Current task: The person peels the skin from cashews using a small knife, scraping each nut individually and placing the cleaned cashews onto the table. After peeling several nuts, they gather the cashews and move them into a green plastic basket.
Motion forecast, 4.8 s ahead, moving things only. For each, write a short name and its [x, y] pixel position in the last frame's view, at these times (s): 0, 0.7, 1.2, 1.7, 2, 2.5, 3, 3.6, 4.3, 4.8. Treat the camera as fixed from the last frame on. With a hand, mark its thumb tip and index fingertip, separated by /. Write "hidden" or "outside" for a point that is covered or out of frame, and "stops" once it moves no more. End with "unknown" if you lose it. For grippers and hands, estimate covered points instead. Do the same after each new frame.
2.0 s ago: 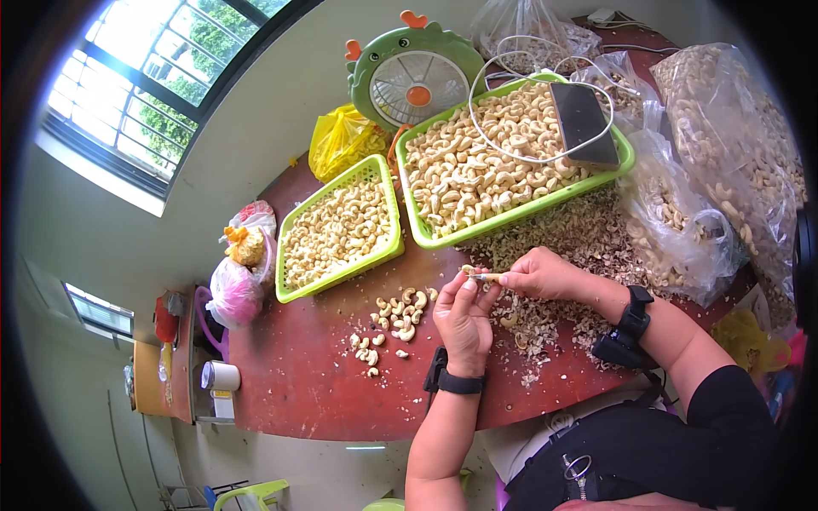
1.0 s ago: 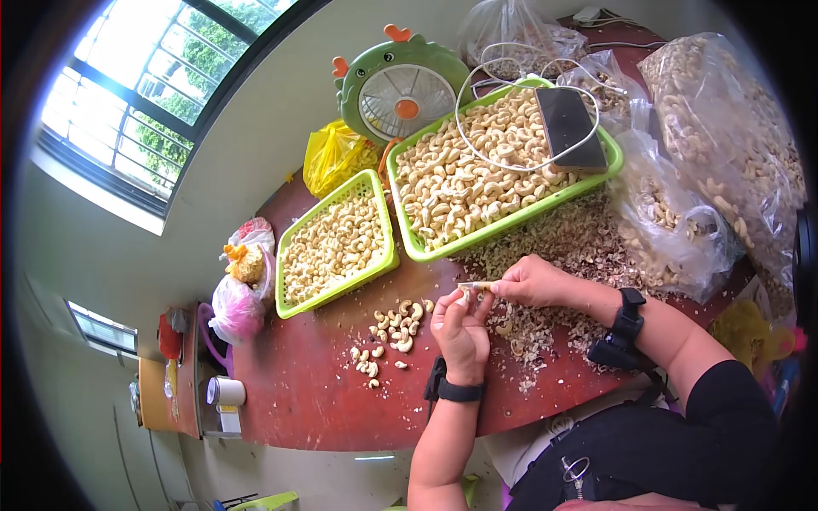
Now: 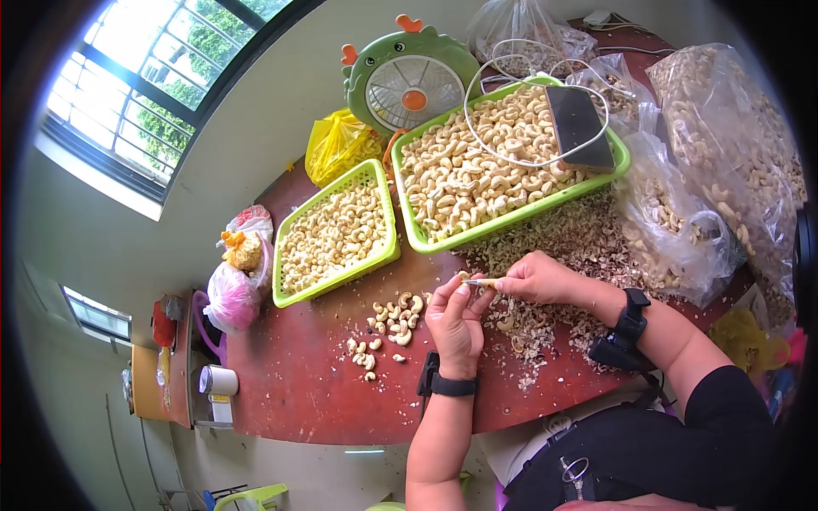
small peeling knife: [486, 282] [488, 285] [491, 269] [487, 281] [487, 279] [487, 280] [489, 274] [490, 265] [495, 253] [494, 260]
left hand: [464, 290]/[460, 278] [463, 293]/[460, 287] [462, 288]/[458, 281] [463, 287]/[461, 272] [465, 286]/[464, 272] [466, 286]/[462, 272] [469, 288]/[464, 274] [470, 295]/[476, 289] outside outside
right hand: [496, 285]/[524, 300] [498, 288]/[521, 298] [501, 273]/[521, 289] [496, 284]/[521, 301] [496, 283]/[521, 300] [496, 283]/[520, 301] [497, 278]/[517, 298] [500, 271]/[522, 292] [511, 255]/[531, 273] [507, 261]/[528, 276]

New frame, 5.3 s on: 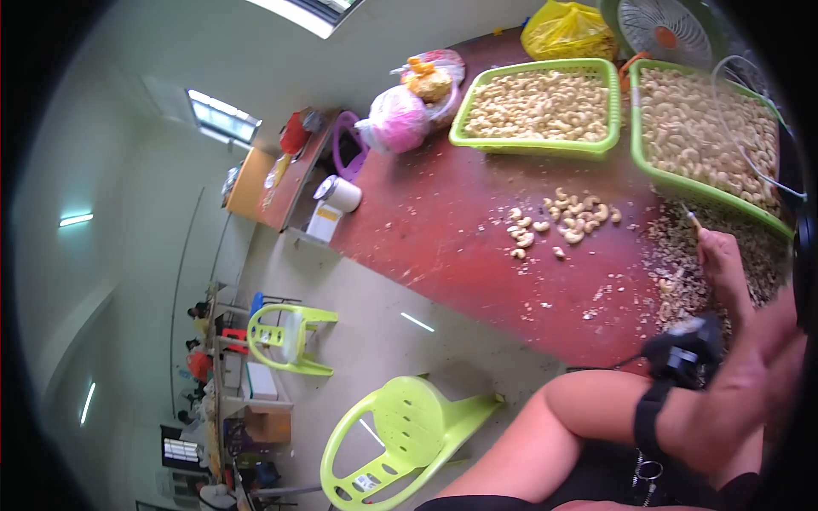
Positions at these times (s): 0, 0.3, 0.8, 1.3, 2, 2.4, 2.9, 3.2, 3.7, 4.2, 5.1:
small peeling knife: [694, 220] [700, 215] [696, 219] [693, 222] [696, 220] [686, 232] [686, 232] [680, 235] [677, 241] [684, 234] [680, 241]
cashew nut: [592, 202] [592, 202] [592, 202] [592, 202] [592, 202] [616, 206] [652, 213] [654, 216] [653, 219] [651, 220] [672, 255]
right hand: [756, 302]/[733, 252] [708, 226]/[711, 259] [706, 230]/[711, 260] [701, 235]/[706, 263] [705, 233]/[713, 263] [694, 243]/[699, 267] [694, 244]/[697, 270] [689, 246]/[696, 274] [686, 251]/[688, 275] [692, 244]/[696, 275] [690, 253]/[688, 274]

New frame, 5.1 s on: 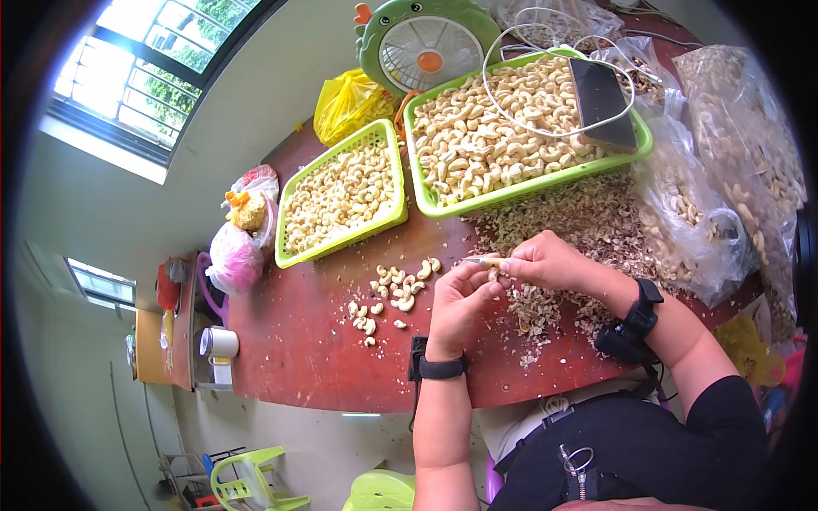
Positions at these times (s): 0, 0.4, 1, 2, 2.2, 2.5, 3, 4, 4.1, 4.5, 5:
cashew nut: [493, 273] [482, 273] [465, 269] [472, 270] [473, 270] [474, 271] [474, 271] [476, 270] [478, 274] [477, 267] [470, 262]
left hand: [498, 284]/[492, 255] [493, 283]/[485, 253] [477, 282]/[469, 253] [479, 279]/[478, 268] [483, 280]/[475, 260] [483, 284]/[476, 256] [482, 283]/[475, 261] [483, 285]/[475, 260] [483, 284]/[478, 266] [481, 280]/[474, 255] [476, 279]/[465, 247]
right hand: [502, 267]/[516, 281] [500, 268]/[520, 284] [498, 278]/[526, 288] [507, 266]/[525, 282] [505, 273]/[524, 285] [504, 276]/[526, 284] [504, 277]/[528, 287] [504, 277]/[527, 288] [506, 276]/[531, 285] [509, 260]/[533, 276] [501, 274]/[526, 288]

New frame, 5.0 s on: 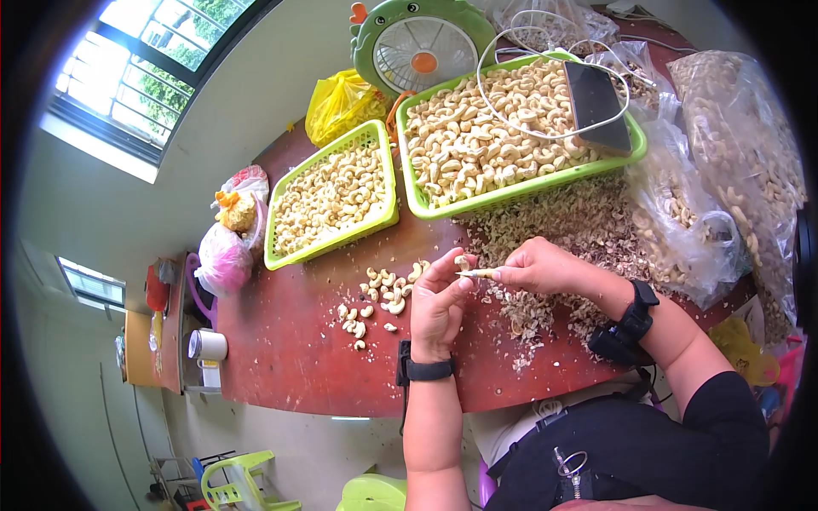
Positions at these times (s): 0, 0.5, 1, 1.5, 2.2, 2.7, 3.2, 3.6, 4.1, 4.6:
small peeling knife: [482, 273] [488, 270] [488, 260] [485, 256] [484, 263] [482, 268] [481, 280] [485, 279] [484, 268] [487, 264]
left hand: [469, 282]/[457, 249] [465, 282]/[466, 263] [468, 282]/[466, 264] [462, 273]/[459, 269] [461, 272]/[460, 258] [470, 284]/[461, 254] [462, 291]/[454, 259] [465, 289]/[467, 267] [466, 274]/[468, 251] [455, 269]/[472, 260]

